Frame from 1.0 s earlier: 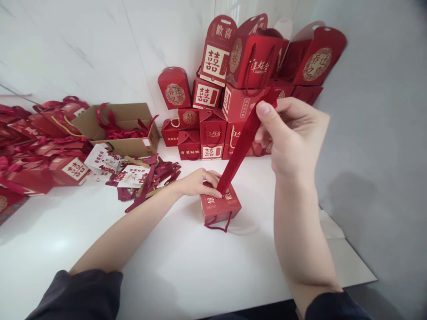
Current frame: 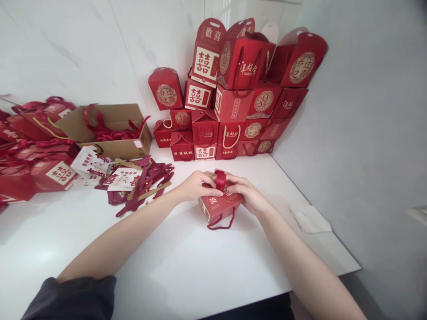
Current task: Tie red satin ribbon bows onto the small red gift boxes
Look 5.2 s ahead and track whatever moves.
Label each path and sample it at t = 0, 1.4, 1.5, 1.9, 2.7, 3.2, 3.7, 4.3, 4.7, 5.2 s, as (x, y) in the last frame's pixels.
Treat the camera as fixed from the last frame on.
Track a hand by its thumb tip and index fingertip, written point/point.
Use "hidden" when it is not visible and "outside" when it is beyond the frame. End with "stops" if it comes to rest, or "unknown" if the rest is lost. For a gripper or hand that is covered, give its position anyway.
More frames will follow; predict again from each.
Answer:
red satin ribbon: (220, 180) (227, 183) (227, 183) (232, 183) (196, 218) (203, 202) (215, 191) (223, 190) (226, 197) (227, 204)
left hand: (223, 196)/(222, 194) (225, 198)/(224, 193) (225, 198)/(225, 194) (226, 187)/(226, 192) (228, 188)/(215, 196) (228, 194)/(214, 197) (226, 197)/(217, 198) (218, 197)/(220, 196) (219, 198)/(219, 198) (219, 193)/(224, 194)
right hand: (224, 189)/(216, 180) (235, 173)/(234, 179) (235, 173)/(234, 179) (237, 187)/(236, 188) (176, 243)/(167, 241) (174, 234)/(172, 235) (231, 175)/(225, 187) (231, 205)/(231, 203) (248, 208)/(251, 217) (231, 186)/(226, 192)

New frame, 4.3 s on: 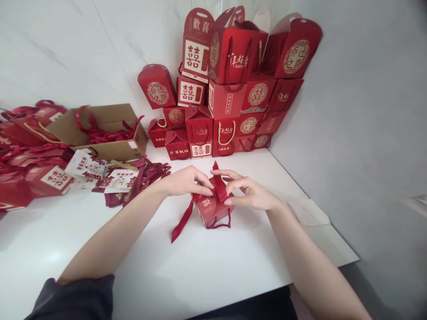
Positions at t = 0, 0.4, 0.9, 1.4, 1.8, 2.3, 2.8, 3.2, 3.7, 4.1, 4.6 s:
red satin ribbon: (218, 188) (221, 195) (222, 202) (223, 202) (224, 199) (224, 196) (225, 191) (225, 190) (231, 181) (226, 186) (225, 191)
right hand: (226, 203)/(226, 201) (242, 206)/(246, 214) (226, 184)/(221, 190) (226, 189)/(224, 190) (230, 184)/(224, 181) (230, 187)/(222, 178) (231, 186)/(223, 182) (233, 186)/(224, 181) (254, 168)/(248, 167) (244, 174)/(233, 175) (229, 190)/(232, 188)

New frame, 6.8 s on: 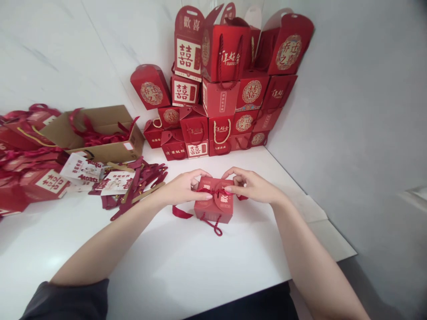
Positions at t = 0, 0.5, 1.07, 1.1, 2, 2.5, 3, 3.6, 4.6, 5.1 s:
small red gift box with cord handle: (214, 200) (213, 201) (212, 203) (212, 203) (210, 203) (210, 202) (209, 202) (207, 204) stops
red satin ribbon: (216, 193) (212, 192) (211, 195) (211, 195) (207, 195) (208, 193) (206, 195) (205, 197) (205, 194) (200, 197)
left hand: (213, 197)/(212, 182) (200, 187)/(191, 184) (193, 200)/(186, 204) (192, 201)/(185, 204) (208, 188)/(207, 189) (186, 197)/(182, 197) (188, 198)/(183, 203) (188, 208)/(186, 204) (208, 201)/(203, 198) (206, 201)/(212, 195)
right hand: (227, 190)/(225, 183) (231, 178)/(246, 191) (230, 194)/(240, 197) (230, 194)/(240, 197) (226, 193)/(234, 196) (225, 189)/(235, 198) (224, 195)/(233, 198) (224, 193)/(235, 196) (226, 193)/(222, 194) (207, 201)/(199, 190)

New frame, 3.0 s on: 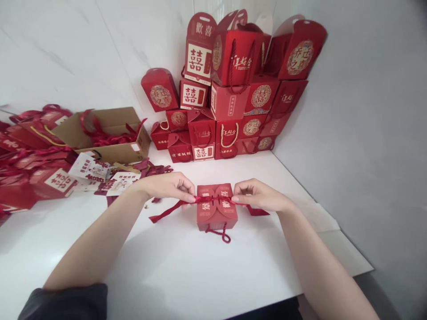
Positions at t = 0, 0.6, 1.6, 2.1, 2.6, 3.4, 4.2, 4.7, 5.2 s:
small red gift box with cord handle: (217, 206) (215, 208) (217, 210) (216, 212) (216, 210) (216, 208) (215, 207) (215, 207) (209, 200)
left hand: (196, 202)/(190, 206) (196, 212)/(194, 208) (216, 205)/(210, 202) (214, 205)/(220, 199) (217, 201)/(213, 198) (212, 209)/(209, 203) (190, 205)/(192, 206) (210, 200)/(193, 205) (201, 185)/(187, 191)
right hand: (233, 199)/(241, 203) (233, 198)/(243, 201) (235, 197)/(231, 198) (215, 205)/(206, 193) (218, 190)/(219, 193) (240, 190)/(244, 195) (236, 204)/(239, 200) (231, 194)/(231, 194) (238, 194)/(238, 200)

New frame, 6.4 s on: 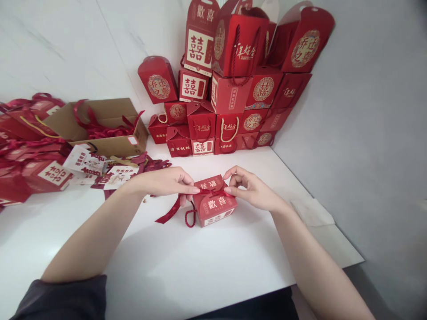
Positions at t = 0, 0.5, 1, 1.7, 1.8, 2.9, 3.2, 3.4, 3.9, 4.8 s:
left hand: (198, 195)/(189, 203) (184, 206)/(183, 209) (216, 189)/(216, 193) (216, 198)/(219, 190) (216, 199)/(218, 192) (217, 192)/(213, 190) (216, 191)/(209, 185) (214, 191)/(204, 185) (213, 188)/(205, 184) (211, 190)/(215, 188)
right hand: (227, 188)/(227, 181) (232, 193)/(232, 186) (233, 194)/(232, 190) (235, 192)/(240, 199) (230, 188)/(230, 194) (220, 181)/(221, 186) (222, 181)/(223, 187) (224, 180)/(224, 186) (218, 189)/(218, 190) (224, 192)/(219, 193)

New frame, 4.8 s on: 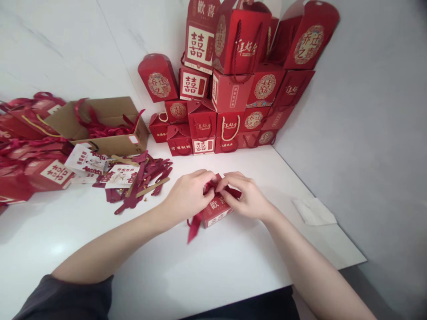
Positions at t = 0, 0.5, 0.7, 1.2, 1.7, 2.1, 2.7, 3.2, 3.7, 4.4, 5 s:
small red gift box with cord handle: (214, 204) (216, 201) (215, 201) (219, 200) (218, 198) (217, 194) (215, 194) (216, 194) (216, 195) (211, 195) (210, 194)
red satin ribbon: (210, 189) (208, 196) (210, 192) (216, 187) (217, 186) (217, 185) (218, 184) (214, 186) (213, 188) (212, 189) (216, 190)
left hand: (212, 189)/(216, 186) (213, 187)/(214, 188) (214, 187)/(213, 187) (212, 188)/(213, 190) (208, 187)/(211, 189) (201, 190)/(201, 192) (192, 177)/(189, 182) (200, 192)/(199, 189) (206, 183)/(201, 185) (208, 180)/(205, 179) (206, 196)/(199, 187)
right hand: (225, 191)/(219, 192) (221, 187)/(217, 187) (224, 187)/(219, 189) (223, 183)/(224, 188) (224, 180)/(223, 185) (237, 181)/(235, 183) (233, 171)/(231, 175) (230, 177)/(229, 177) (228, 180)/(224, 182) (221, 200)/(218, 194) (228, 199)/(226, 201)

